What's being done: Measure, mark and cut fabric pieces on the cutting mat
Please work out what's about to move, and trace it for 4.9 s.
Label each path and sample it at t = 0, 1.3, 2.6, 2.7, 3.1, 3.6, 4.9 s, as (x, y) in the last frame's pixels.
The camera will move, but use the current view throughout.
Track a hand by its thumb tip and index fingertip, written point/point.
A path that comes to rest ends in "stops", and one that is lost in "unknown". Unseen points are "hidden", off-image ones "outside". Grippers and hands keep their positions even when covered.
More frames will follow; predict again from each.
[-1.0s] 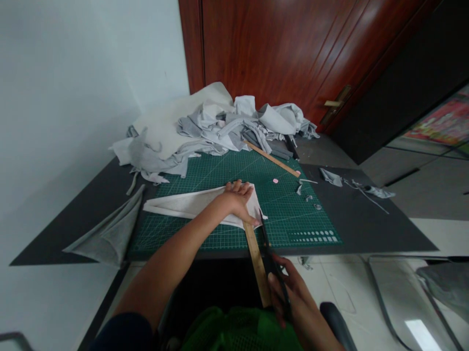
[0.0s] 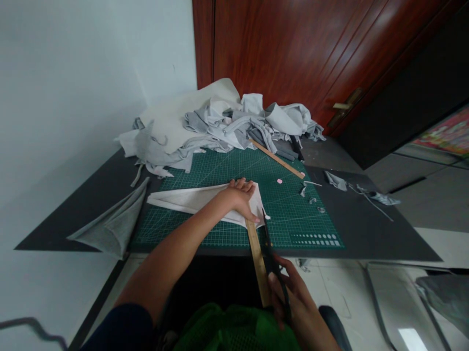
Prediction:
black tailor's scissors: (271, 258) (271, 258) (269, 244) (269, 243) (269, 243) (268, 242) (267, 228)
left hand: (259, 226)/(257, 187) (256, 223)/(258, 187) (253, 220)/(257, 186) (253, 220)/(257, 187) (251, 218)/(257, 187) (251, 218)/(257, 188) (249, 188)/(257, 185)
right hand: (271, 273)/(270, 258) (271, 276)/(270, 259) (268, 253)/(266, 244) (268, 253)/(266, 244) (267, 254)/(267, 245) (267, 254)/(267, 245) (268, 236)/(268, 232)

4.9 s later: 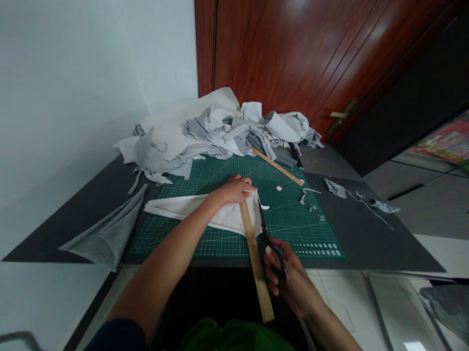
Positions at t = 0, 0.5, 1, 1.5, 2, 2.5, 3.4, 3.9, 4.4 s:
black tailor's scissors: (267, 238) (266, 238) (268, 239) (267, 239) (267, 240) (267, 239) (266, 230) stops
right hand: (268, 247)/(268, 241) (267, 247)/(267, 242) (269, 249)/(269, 243) (267, 249)/(268, 243) (267, 251)/(267, 243) (267, 252)/(268, 243) (269, 236)/(269, 237) (265, 234)/(266, 233) (265, 235)/(265, 233)

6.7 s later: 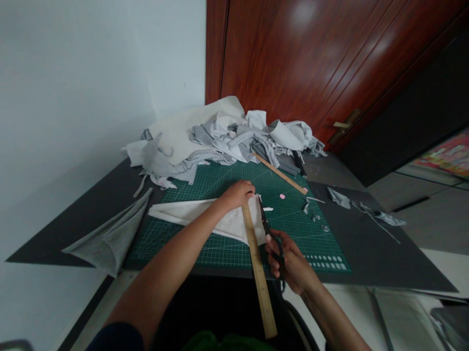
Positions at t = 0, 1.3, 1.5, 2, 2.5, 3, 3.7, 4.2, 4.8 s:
black tailor's scissors: (269, 231) (265, 228) (264, 228) (266, 227) (267, 225) (268, 223) (282, 193) (289, 190) (300, 178)
white tapered fabric piece: (213, 216) (212, 216) (213, 217) (213, 216) (213, 216) (213, 216) (219, 221) (222, 219) (229, 205)
left hand: (253, 195)/(254, 198) (255, 194)/(252, 198) (256, 194)/(253, 197) (255, 193)/(253, 196) (253, 193)/(253, 196) (253, 192)/(253, 197) (249, 198)/(252, 199) (256, 222)/(248, 203) (271, 215)/(263, 196)
right hand: (267, 237)/(268, 234) (265, 234)/(268, 233) (266, 234)/(269, 234) (267, 233)/(269, 231) (267, 229)/(268, 228) (267, 231)/(267, 228) (276, 199)/(277, 202) (280, 197)/(273, 193) (292, 193)/(293, 182)

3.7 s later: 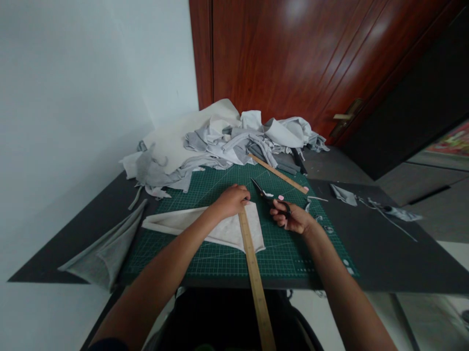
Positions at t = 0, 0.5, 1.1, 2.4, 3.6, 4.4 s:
black tailor's scissors: (270, 199) (270, 197) (292, 179) (294, 189) stops
white tapered fabric piece: (217, 228) (218, 226) (225, 211) (228, 210) (222, 207) (247, 224)
wide wooden ruler: (255, 278) (255, 278) (254, 273) (253, 252) (250, 244) (301, 181)
left hand: (247, 202)/(249, 203) (254, 227)/(246, 207) (269, 218)/(261, 199) (271, 225)/(268, 208) (256, 216)/(261, 202) (275, 268)/(283, 229)
right hand: (272, 202)/(275, 205) (276, 201)/(270, 195) (292, 194)/(292, 182) (299, 200)/(291, 193) (279, 215)/(285, 216) (282, 195)/(276, 193)

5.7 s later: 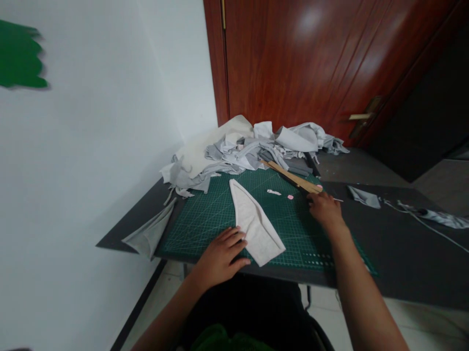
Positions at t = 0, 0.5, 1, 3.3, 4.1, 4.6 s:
black tailor's scissors: (300, 189) (307, 192) (298, 196) (273, 329) (263, 326) (264, 329)
left hand: (247, 262)/(249, 246) (247, 258)/(248, 248) (250, 271)/(250, 248) (247, 280)/(246, 266) stops
right hand: (311, 203)/(308, 197) (310, 202)/(310, 194) (299, 183)/(298, 193) outside/(286, 339) outside/(267, 317) outside/(267, 326)

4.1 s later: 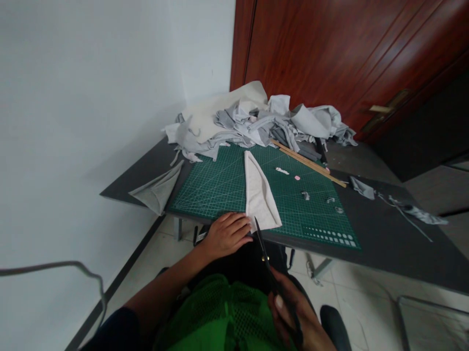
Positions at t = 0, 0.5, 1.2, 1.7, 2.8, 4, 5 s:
black tailor's scissors: (270, 273) (271, 275) (271, 276) (272, 277) (266, 262) (265, 261) (268, 266)
right hand: (275, 295)/(264, 270) (276, 298)/(263, 276) (274, 300)/(266, 275) (272, 302)/(265, 274) (263, 272)/(258, 253) (263, 271)/(257, 249) (270, 285)/(261, 261)

